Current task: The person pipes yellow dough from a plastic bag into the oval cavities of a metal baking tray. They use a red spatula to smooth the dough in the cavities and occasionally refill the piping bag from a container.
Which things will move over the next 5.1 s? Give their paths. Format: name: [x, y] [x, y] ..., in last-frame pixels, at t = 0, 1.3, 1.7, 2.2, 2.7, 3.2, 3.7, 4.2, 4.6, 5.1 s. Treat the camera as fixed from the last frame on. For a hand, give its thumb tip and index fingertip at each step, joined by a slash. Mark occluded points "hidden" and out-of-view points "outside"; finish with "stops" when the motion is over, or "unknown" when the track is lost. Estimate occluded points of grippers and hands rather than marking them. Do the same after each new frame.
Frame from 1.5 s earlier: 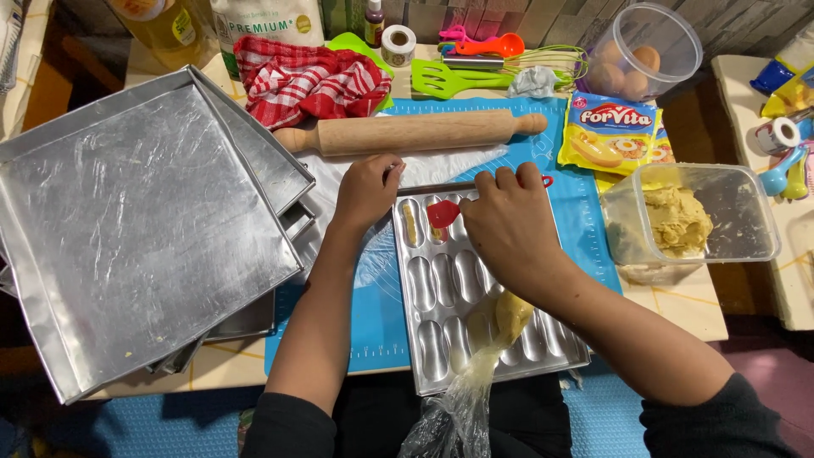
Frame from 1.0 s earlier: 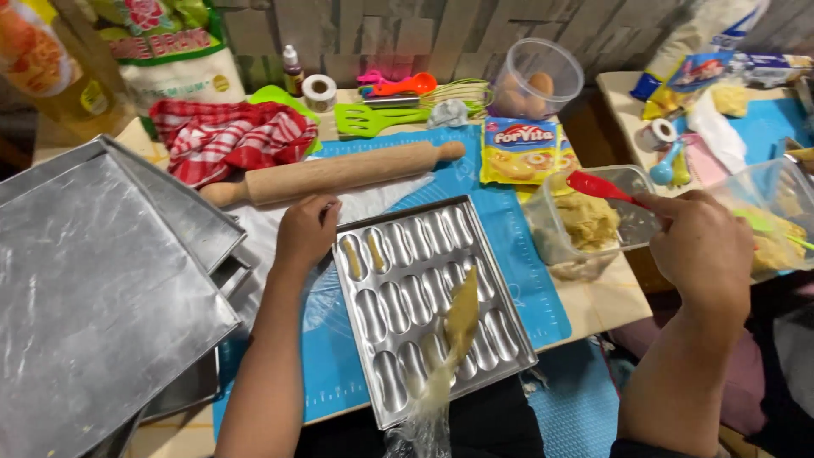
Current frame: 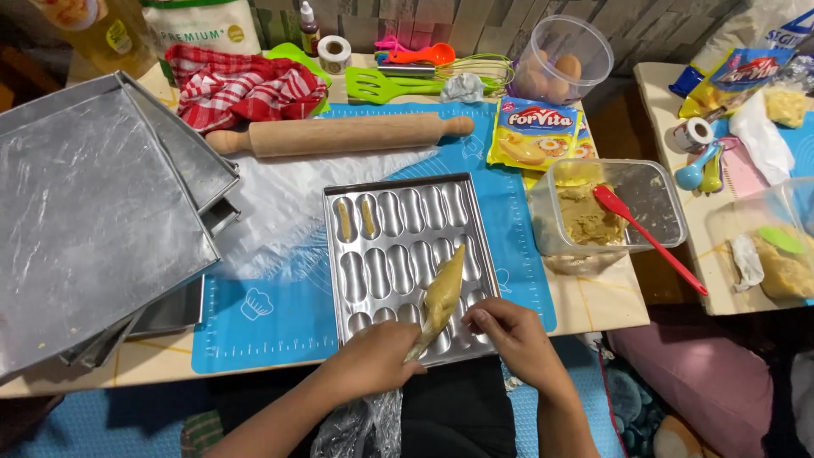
plastic piping bag of yellow dough: [439, 305] [456, 290] [400, 301] [394, 294] [386, 299] [383, 300] [390, 294] [395, 295] [402, 296] [425, 308]
left hand: [421, 375]/[414, 353] [428, 386]/[440, 394] [403, 312]/[420, 287] [412, 308]/[410, 276] [404, 314]/[403, 281] [404, 313]/[402, 279] [410, 307]/[404, 278] [420, 315]/[401, 270] [415, 321]/[413, 274] [445, 328]/[437, 292]
right hand: [476, 311]/[465, 326] [439, 339]/[447, 352] [428, 358]/[408, 360] [434, 336]/[441, 355] [431, 335]/[431, 350] [420, 336]/[415, 346] [412, 341]/[421, 348] [414, 331]/[408, 345] [418, 338]/[421, 362] [426, 289]/[396, 299]

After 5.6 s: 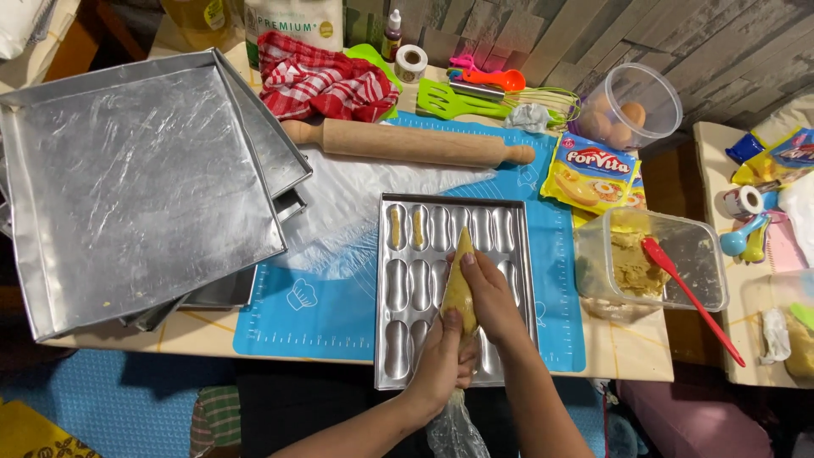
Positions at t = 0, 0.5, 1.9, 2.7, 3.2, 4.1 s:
plastic piping bag of yellow dough: [458, 299] [452, 280] [453, 277] [457, 280] [459, 283] [463, 289]
left hand: [452, 308]/[477, 308] [448, 274]/[470, 305] [453, 285]/[458, 287] [456, 291]/[456, 293] [456, 292]/[459, 298] [448, 276]/[464, 307]
right hand: [465, 257]/[446, 261] [448, 224]/[447, 250] [444, 218]/[452, 236] [447, 223]/[451, 237] [447, 225]/[451, 238] [449, 231]/[450, 246]

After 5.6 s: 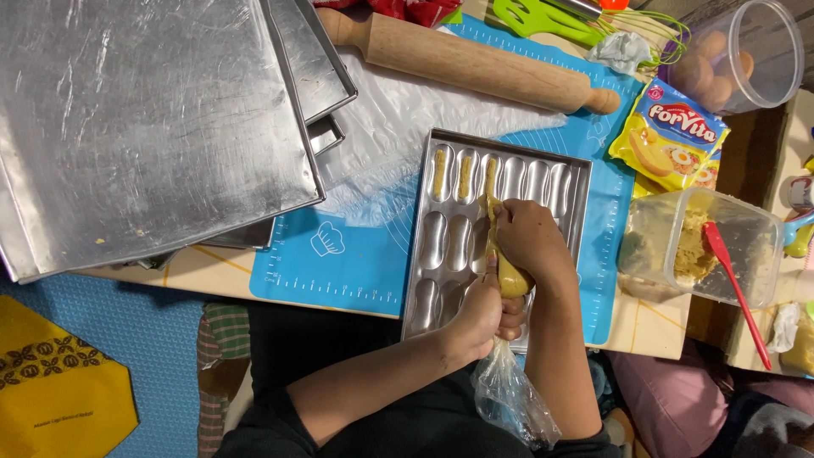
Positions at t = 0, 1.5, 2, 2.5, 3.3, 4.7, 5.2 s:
red silicone spatula: [736, 291] [736, 291] [727, 272] [660, 219] [542, 191] [724, 279] [715, 283]
metal baking tray with oval cavities: [497, 242] [497, 242] [497, 242] [497, 242] [497, 242] [497, 242] [506, 259]
left hand: [492, 253]/[506, 294] [503, 260]/[509, 304] [506, 261]/[514, 306] [501, 259]/[526, 299] [500, 263]/[509, 313] [503, 294]/[480, 328] [515, 286]/[509, 307]
right hand: [502, 215]/[497, 220] [566, 221]/[549, 221] [735, 291]/[733, 283] [690, 234]/[645, 211] [542, 202]/[539, 226] [800, 303]/[799, 281] [606, 215]/[588, 209]

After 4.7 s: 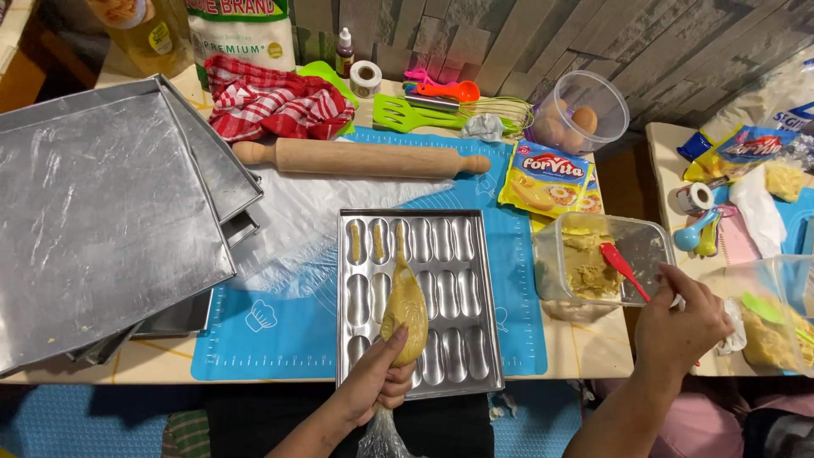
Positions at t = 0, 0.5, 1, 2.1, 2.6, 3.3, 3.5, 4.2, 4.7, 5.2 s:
plastic piping bag of yellow dough: [404, 316] [412, 303] [383, 287] [421, 220] [417, 229] [427, 231] [424, 230] [446, 228] [441, 229] [424, 240]
metal baking tray with oval cavities: [416, 299] [423, 304] [407, 287] [399, 280] stops
left hand: [406, 330]/[396, 367] [409, 318]/[417, 342] [377, 299]/[406, 313] [420, 223]/[417, 266] [410, 236]/[428, 275] [421, 252]/[434, 262] [426, 261]/[434, 268] [430, 270]/[444, 261] [431, 272]/[433, 288] [413, 291]/[421, 301]
right hand: [668, 287]/[658, 269] [477, 246]/[468, 245] [475, 253]/[484, 238] [427, 168]/[396, 194] [405, 227]/[397, 209] [411, 213]/[405, 203] [409, 213]/[403, 205] [440, 192]/[435, 185] [435, 195]/[430, 189] [409, 221]/[403, 209]

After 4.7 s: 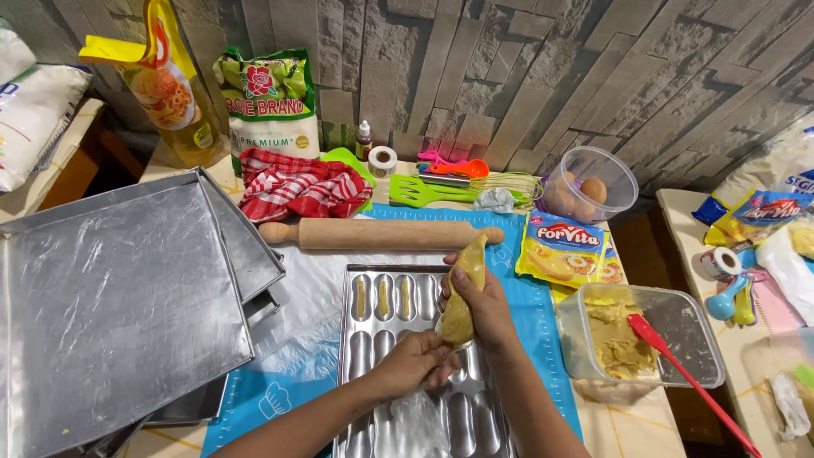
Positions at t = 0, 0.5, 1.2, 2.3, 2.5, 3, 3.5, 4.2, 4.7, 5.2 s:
plastic piping bag of yellow dough: [462, 303] [445, 316] [447, 309] [448, 310] [448, 307] [470, 299] [450, 318] [440, 380] [445, 371] [433, 372]
left hand: [452, 348]/[456, 365] [435, 370]/[444, 382] [450, 357]/[444, 362] [453, 348]/[444, 365] [449, 340]/[449, 308] [443, 335]/[446, 349] [451, 329]/[447, 342] [423, 432]/[435, 437] outside [436, 385]/[452, 349]
right hand: [455, 270]/[449, 263] [429, 297]/[423, 284] [434, 288]/[430, 277] [458, 272]/[436, 272] [456, 269]/[439, 272] [499, 249]/[477, 250] [479, 310]/[434, 339] [426, 405]/[418, 407] [443, 398]/[446, 421] [440, 414]/[447, 442]

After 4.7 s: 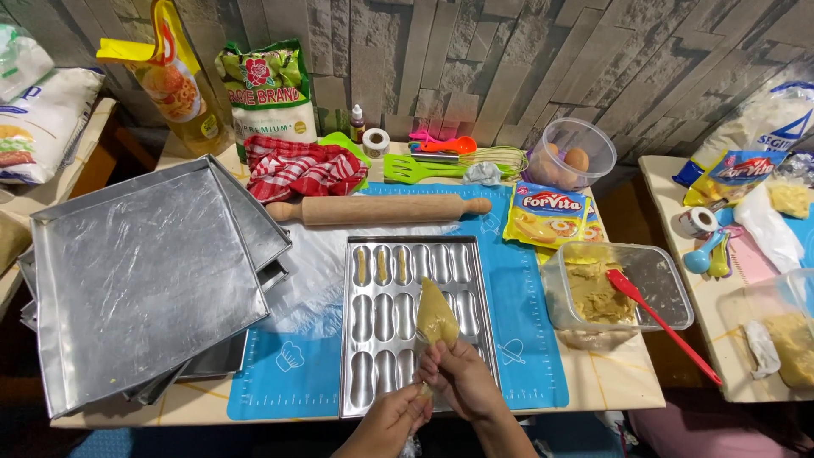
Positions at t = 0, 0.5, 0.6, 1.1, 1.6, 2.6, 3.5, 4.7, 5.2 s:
plastic piping bag of yellow dough: [436, 322] [424, 320] [420, 310] [412, 310] [414, 312] [412, 319] [411, 311] [438, 327] [441, 328]
left hand: [429, 399]/[427, 420] [425, 327]/[441, 302] [433, 323]/[436, 299] [440, 322]/[427, 296] [440, 322]/[428, 299] [434, 326]/[416, 296] [424, 319]/[409, 285] [457, 352]/[448, 312] [440, 340]/[455, 355]
right hand: [435, 345]/[438, 363] [431, 356]/[438, 379] [432, 352]/[441, 377] [428, 351]/[427, 373] [433, 347]/[430, 364] [438, 344]/[433, 341] [429, 361]/[422, 364] [435, 311]/[423, 304] [447, 286]/[431, 298]

